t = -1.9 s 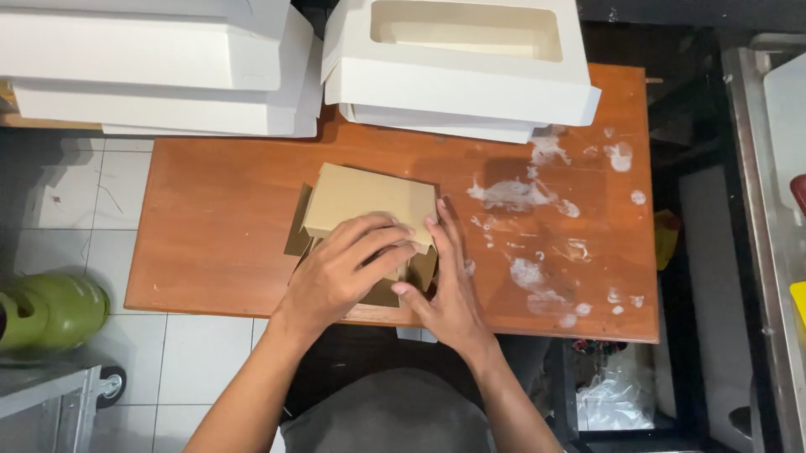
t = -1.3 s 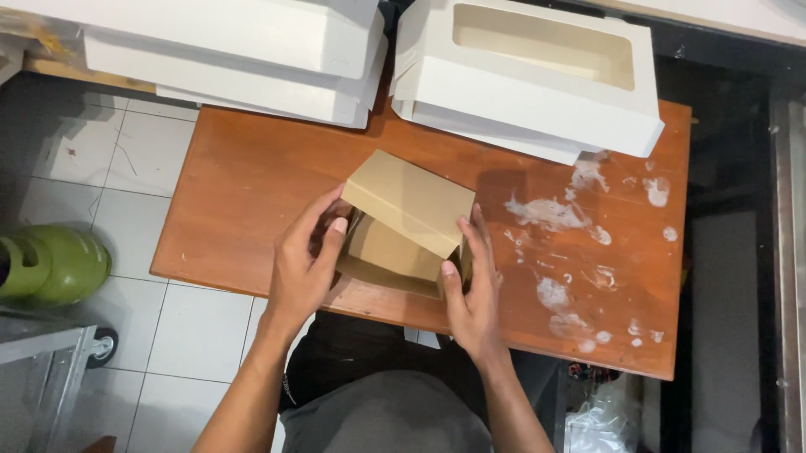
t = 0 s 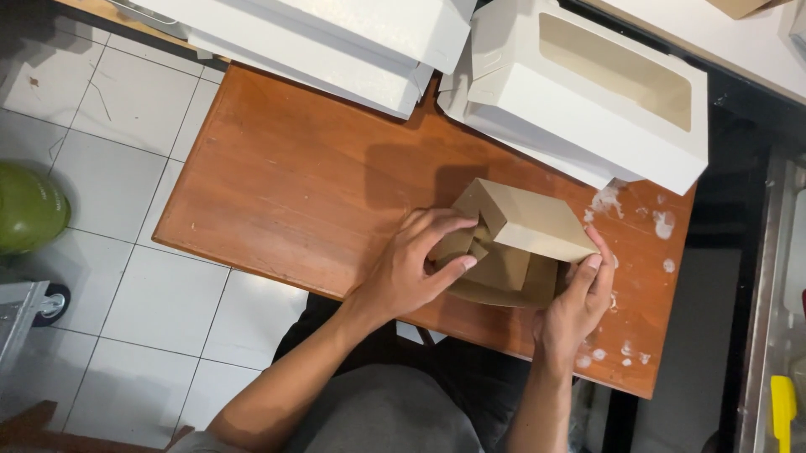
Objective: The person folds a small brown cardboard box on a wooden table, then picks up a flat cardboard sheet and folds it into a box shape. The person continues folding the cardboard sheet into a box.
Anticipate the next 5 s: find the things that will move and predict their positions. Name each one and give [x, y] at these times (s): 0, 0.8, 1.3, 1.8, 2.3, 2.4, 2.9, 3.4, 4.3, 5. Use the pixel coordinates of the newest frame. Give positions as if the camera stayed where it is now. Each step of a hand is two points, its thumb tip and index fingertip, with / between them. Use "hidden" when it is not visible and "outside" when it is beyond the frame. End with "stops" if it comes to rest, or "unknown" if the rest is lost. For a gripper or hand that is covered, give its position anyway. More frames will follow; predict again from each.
small brown cardboard box: [516, 245] [511, 230] [511, 218] [510, 202] [518, 202] [527, 203] [531, 201] [519, 208] stops
left hand: [471, 259]/[476, 219] [463, 260]/[456, 185] [462, 244]/[482, 193] [479, 234]/[480, 190] [497, 210]/[499, 184] [502, 203]/[501, 180] [506, 189]/[503, 174] [486, 212]/[498, 191] [481, 227]/[507, 218] [473, 247]/[502, 231]
right hand: [601, 262]/[593, 233] [591, 259]/[581, 239] [575, 256]/[571, 235] [530, 260]/[559, 235] [539, 261]/[557, 232] [550, 261]/[567, 232] [549, 261]/[561, 228] [523, 258]/[560, 233] [515, 252]/[557, 230] [521, 252]/[567, 230]

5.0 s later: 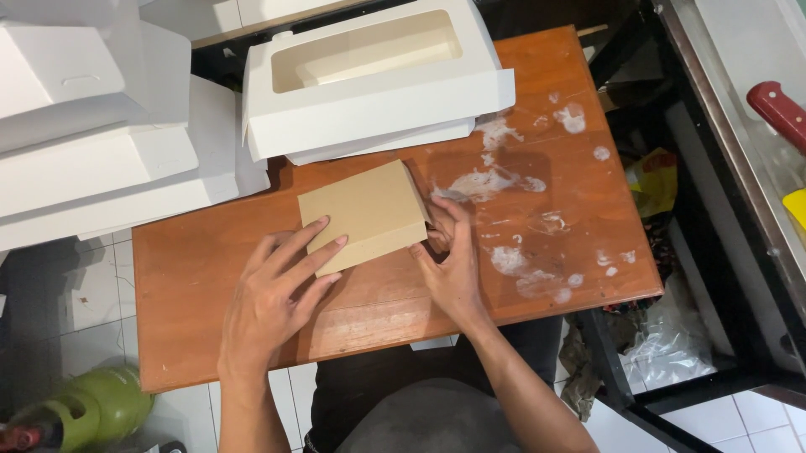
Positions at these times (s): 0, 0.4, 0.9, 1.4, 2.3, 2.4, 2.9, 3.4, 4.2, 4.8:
small brown cardboard box: [364, 216] [362, 216] [361, 219] [354, 217] [347, 211] [348, 213] [343, 222] [329, 231] [319, 227] [324, 234]
left hand: [337, 273]/[346, 247] [335, 272]/[344, 246] [335, 272]/[340, 247] [333, 267]/[331, 238] [305, 253]/[310, 228] [317, 260]/[309, 227] [305, 278]/[298, 243] [301, 300]/[290, 262] [315, 280]/[288, 237] [318, 280]/[267, 215]
right hand: [407, 243]/[438, 198] [403, 245]/[418, 201] [401, 242]/[423, 190] [402, 247]/[397, 207] [401, 243]/[392, 206] [402, 243]/[392, 207] [415, 233]/[406, 205] [403, 236]/[400, 203] [348, 250]/[336, 224] [357, 247]/[349, 223]

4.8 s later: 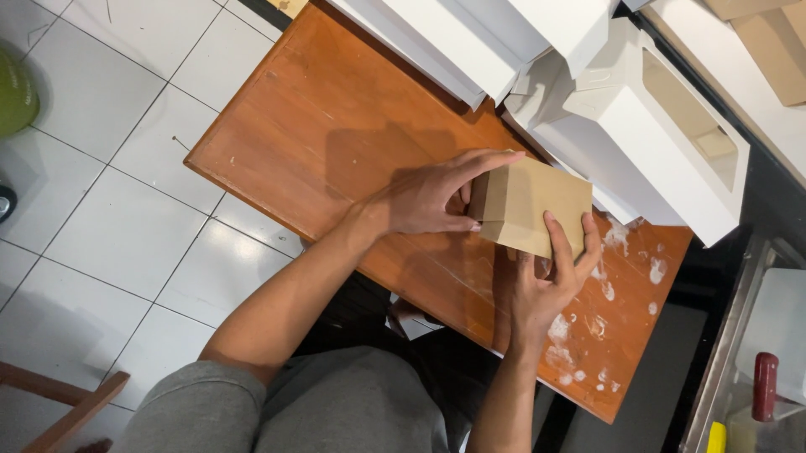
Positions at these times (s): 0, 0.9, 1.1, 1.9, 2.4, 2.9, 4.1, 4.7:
small brown cardboard box: [530, 206] [531, 204] [532, 204] [541, 207] [546, 205] [553, 205] [558, 223] [562, 230]
left hand: [484, 233]/[523, 153] [477, 242]/[517, 160] [484, 256]/[516, 156] [491, 233]/[526, 193] [505, 232]/[534, 185] [510, 221]/[528, 178] [497, 241]/[505, 172] [516, 252]/[519, 174]
right hand: [526, 235]/[549, 216] [505, 243]/[544, 215] [499, 241]/[541, 216] [542, 255]/[594, 253] [546, 259]/[583, 245] [548, 259]/[571, 260] [576, 278]/[579, 279] [566, 277]/[575, 273]

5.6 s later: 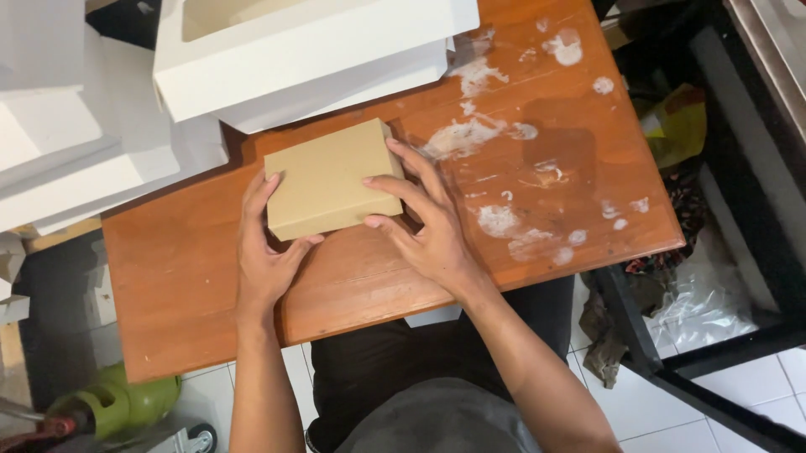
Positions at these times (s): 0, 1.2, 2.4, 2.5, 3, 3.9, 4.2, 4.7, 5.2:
small brown cardboard box: [332, 180] [298, 190] [303, 200] [306, 197] [303, 184] [306, 182] [309, 183] [320, 175] [322, 176]
left hand: [328, 237]/[274, 174] [292, 252]/[274, 248] [279, 236]/[243, 239] [283, 234]/[239, 219] [271, 240]/[253, 196] [287, 234]/[244, 204] [304, 234]/[257, 171] [316, 232]/[266, 156] [258, 235]/[254, 170]
right hand: [365, 213]/[364, 177] [353, 214]/[347, 178] [375, 217]/[357, 193] [377, 221]/[364, 192] [377, 209]/[371, 176] [381, 201]/[389, 172] [392, 200]/[389, 165] [388, 197]/[387, 165] [394, 207]/[388, 171]

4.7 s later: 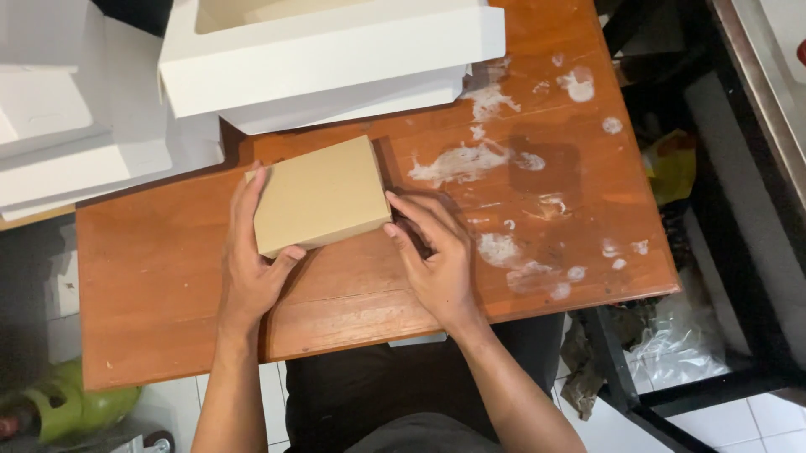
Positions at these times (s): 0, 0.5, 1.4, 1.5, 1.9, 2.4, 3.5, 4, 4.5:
small brown cardboard box: [319, 195] [320, 197] [333, 209] [329, 211] [326, 230] [326, 224] [321, 231] [313, 232] [306, 230]
left hand: [308, 254]/[263, 169] [247, 254]/[248, 181] [259, 222]/[275, 187] [251, 218]/[274, 189] [260, 238]/[280, 197] [373, 248]/[385, 219] [332, 230]/[357, 238] [342, 229]/[344, 207] [366, 262]/[360, 237]
right hand: [387, 224]/[389, 191] [392, 235]/[390, 198] [394, 242]/[394, 208] [398, 241]/[394, 216] [387, 218]/[387, 182] [394, 197]/[374, 177] [378, 186]/[355, 163] [381, 204]/[362, 178] [395, 240]/[386, 199]

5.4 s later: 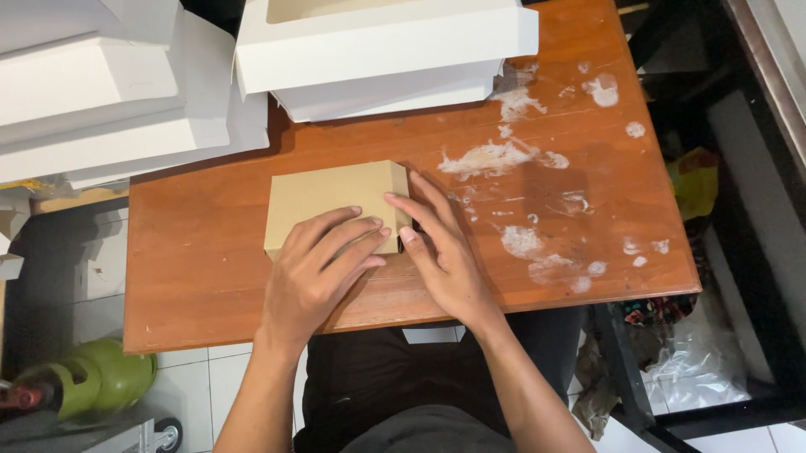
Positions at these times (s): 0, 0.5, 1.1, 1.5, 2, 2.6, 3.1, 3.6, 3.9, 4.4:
small brown cardboard box: [338, 209] [335, 213] [333, 199] [336, 195] [321, 200] [319, 197] [312, 193] [315, 193] [320, 192] [325, 197]
left hand: [384, 258]/[387, 236] [353, 262]/[354, 231] [314, 235]/[264, 194] [337, 246]/[297, 201] [302, 257]/[279, 208] [270, 235]/[257, 210] [275, 237]/[264, 212] [274, 234]/[262, 213] [272, 223]/[267, 209] [269, 225]/[282, 190]
right hand: [405, 231]/[386, 195] [375, 246]/[381, 196] [386, 233]/[375, 195] [407, 228]/[409, 188] [391, 231]/[389, 191] [347, 233]/[340, 198] [360, 225]/[350, 183] [370, 223]/[376, 170] [368, 227]/[377, 176] [371, 217]/[391, 162]

